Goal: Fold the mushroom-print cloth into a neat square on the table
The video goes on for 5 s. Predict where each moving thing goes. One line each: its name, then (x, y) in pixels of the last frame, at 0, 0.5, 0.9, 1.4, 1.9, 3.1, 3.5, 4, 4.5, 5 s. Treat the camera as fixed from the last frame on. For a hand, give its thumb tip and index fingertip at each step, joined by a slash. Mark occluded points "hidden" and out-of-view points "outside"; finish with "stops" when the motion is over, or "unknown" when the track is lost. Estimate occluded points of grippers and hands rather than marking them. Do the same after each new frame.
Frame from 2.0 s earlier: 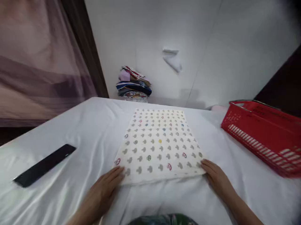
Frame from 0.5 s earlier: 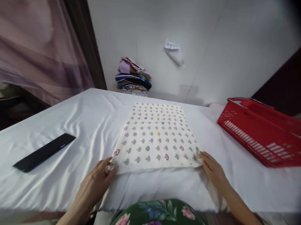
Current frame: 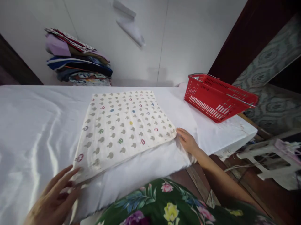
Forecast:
white mushroom-print cloth: (125, 122) (126, 123) (125, 123) (125, 121) (128, 125) (130, 126) (125, 121) (119, 118) (118, 117) (123, 116)
right hand: (181, 137)/(175, 131) (178, 134)/(170, 132) (176, 132)/(171, 130) (177, 137)/(168, 136) (172, 137)/(163, 136) (158, 112)/(161, 108) (153, 106)/(157, 102) (160, 118)/(164, 115) (161, 123)/(163, 119) (164, 126)/(163, 119)

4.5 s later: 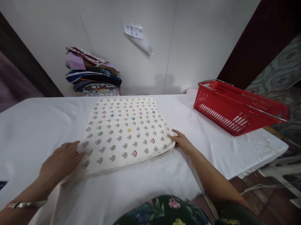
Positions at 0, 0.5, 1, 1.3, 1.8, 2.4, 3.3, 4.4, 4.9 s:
white mushroom-print cloth: (126, 129) (130, 130) stops
right hand: (170, 136)/(171, 130) (174, 140)/(172, 131) (173, 140)/(173, 131) (173, 140)/(172, 130) (173, 140)/(171, 129) (173, 140)/(171, 130) (173, 141)/(170, 131) stops

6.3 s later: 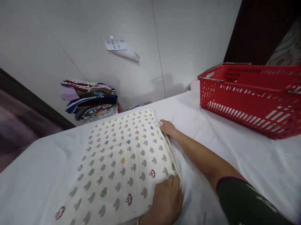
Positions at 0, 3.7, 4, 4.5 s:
white mushroom-print cloth: (119, 159) (128, 158) (124, 157) (123, 160)
right hand: (159, 128)/(160, 121) (157, 113)/(157, 114) (156, 117)/(158, 118) (152, 130)/(152, 123)

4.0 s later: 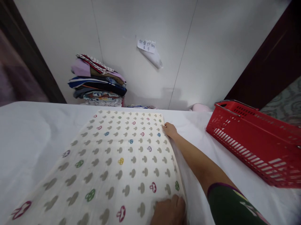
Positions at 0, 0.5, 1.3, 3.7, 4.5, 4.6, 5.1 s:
white mushroom-print cloth: (118, 156) (122, 157) (133, 152) (118, 164) stops
left hand: (182, 220)/(182, 207) outside/(186, 209) outside outside/(35, 208) (60, 207)/(67, 181) (59, 207)/(68, 182) unknown
right hand: (163, 125)/(164, 126) (156, 136)/(158, 129) (156, 165)/(156, 153) (167, 224)/(159, 201) (157, 171)/(161, 155) (157, 168)/(161, 153) (151, 121)/(157, 117)

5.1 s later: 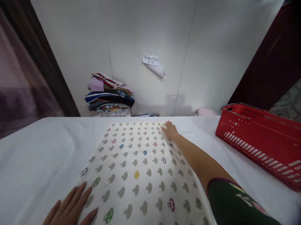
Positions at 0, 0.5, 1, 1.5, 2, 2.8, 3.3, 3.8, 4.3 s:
white mushroom-print cloth: (135, 169) (135, 169) (135, 169) (135, 169) (139, 172) (140, 172) (139, 174) (139, 185) (139, 184)
right hand: (162, 128)/(167, 124) (164, 129)/(168, 126) (160, 161)/(160, 150) (191, 214)/(181, 189) outside outside/(188, 217) outside/(188, 220) outside outside

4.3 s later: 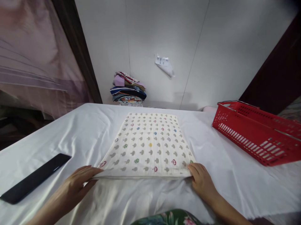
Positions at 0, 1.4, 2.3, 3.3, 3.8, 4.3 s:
left hand: (97, 179)/(103, 172) (128, 121)/(126, 124) (127, 122)/(123, 119) (129, 132)/(128, 127) unknown
right hand: (196, 176)/(186, 168) (181, 127)/(178, 126) (175, 124)/(175, 122) (179, 130)/(179, 127) (184, 142)/(185, 141) (183, 141)/(183, 142)

